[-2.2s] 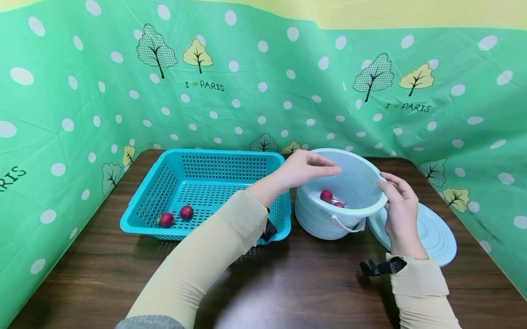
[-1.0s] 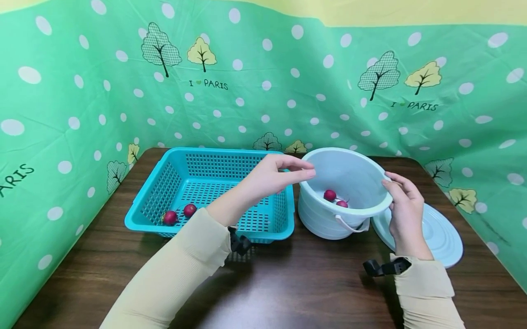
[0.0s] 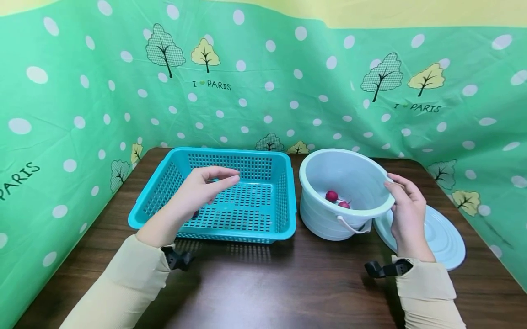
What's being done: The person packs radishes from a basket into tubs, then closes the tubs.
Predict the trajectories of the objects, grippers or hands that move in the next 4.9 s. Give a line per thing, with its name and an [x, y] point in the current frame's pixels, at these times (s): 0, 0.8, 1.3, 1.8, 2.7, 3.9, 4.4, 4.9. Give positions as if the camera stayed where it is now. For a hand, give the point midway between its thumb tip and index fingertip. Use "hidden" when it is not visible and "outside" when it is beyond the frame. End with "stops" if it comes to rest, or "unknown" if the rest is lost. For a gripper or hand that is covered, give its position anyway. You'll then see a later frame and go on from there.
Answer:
red radish: [196, 214] [196, 214] [196, 214] [194, 209] [196, 209] [221, 177] [238, 173] [252, 173]
left hand: [247, 177] [210, 192] [207, 199] [205, 207] [204, 212] [228, 177] [244, 174] [255, 172]

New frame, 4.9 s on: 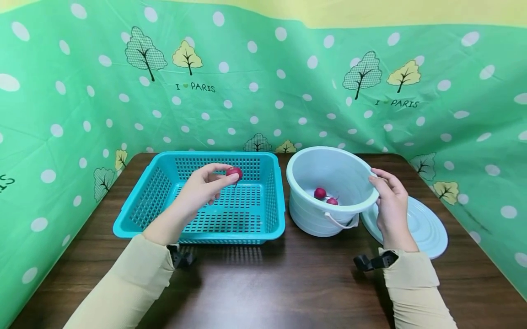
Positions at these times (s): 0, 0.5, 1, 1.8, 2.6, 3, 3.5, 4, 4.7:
red radish: [235, 174] [254, 168] [274, 163] [299, 167] [308, 173] hidden hidden hidden hidden
left hand: [242, 173] [262, 166] [282, 161] [309, 167] [317, 172] [317, 172] [311, 171] [288, 172] [252, 178]

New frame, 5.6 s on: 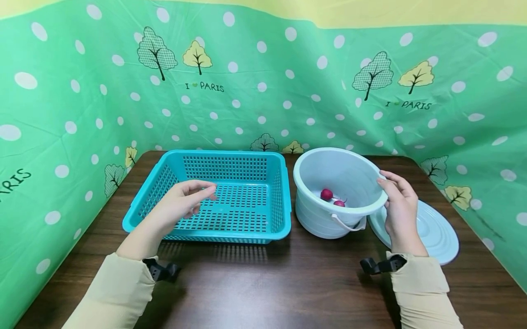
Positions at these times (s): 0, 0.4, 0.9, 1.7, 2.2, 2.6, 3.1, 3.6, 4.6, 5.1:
red radish: [169, 220] [169, 220] [169, 220] [169, 220] [169, 220] [172, 221] [176, 221] [179, 222] [186, 216] [190, 208]
left hand: [222, 188] [208, 193] [194, 194] [186, 196] [189, 206] [191, 212] [191, 218] [190, 220] [198, 219] [199, 211]

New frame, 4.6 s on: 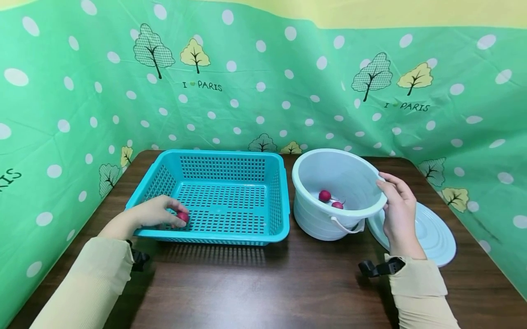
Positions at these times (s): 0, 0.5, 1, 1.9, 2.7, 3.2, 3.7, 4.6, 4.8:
red radish: [183, 218] [186, 209] [195, 193] [230, 181] [266, 176] [283, 175] [294, 172] [315, 172] [320, 174]
left hand: [195, 221] [196, 212] [206, 197] [242, 184] [280, 178] [297, 177] [308, 173] [331, 173] [336, 175]

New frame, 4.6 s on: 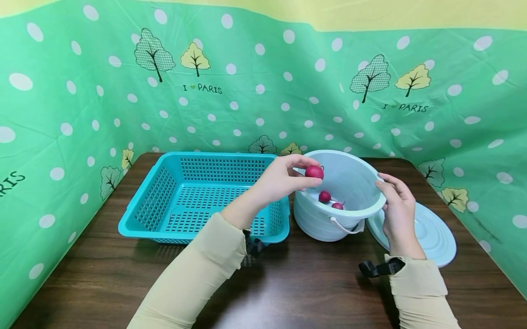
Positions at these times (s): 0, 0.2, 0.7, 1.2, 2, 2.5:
red radish: [314, 173] [319, 175] [325, 181] [326, 180] hidden hidden
left hand: [329, 174] [334, 176] [340, 181] [339, 178] [358, 192] [409, 244]
right hand: [388, 177] [388, 177] [388, 176] [387, 176] [413, 177] [434, 178]

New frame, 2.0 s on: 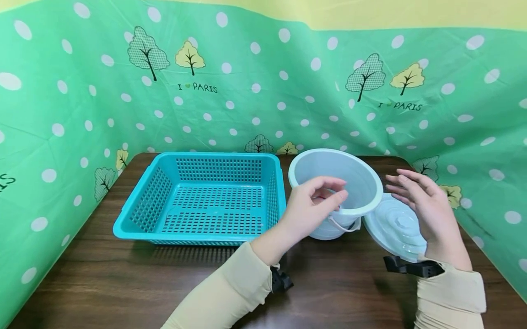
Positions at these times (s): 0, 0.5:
left hand: [355, 190] [405, 242]
right hand: [409, 175] [429, 176]

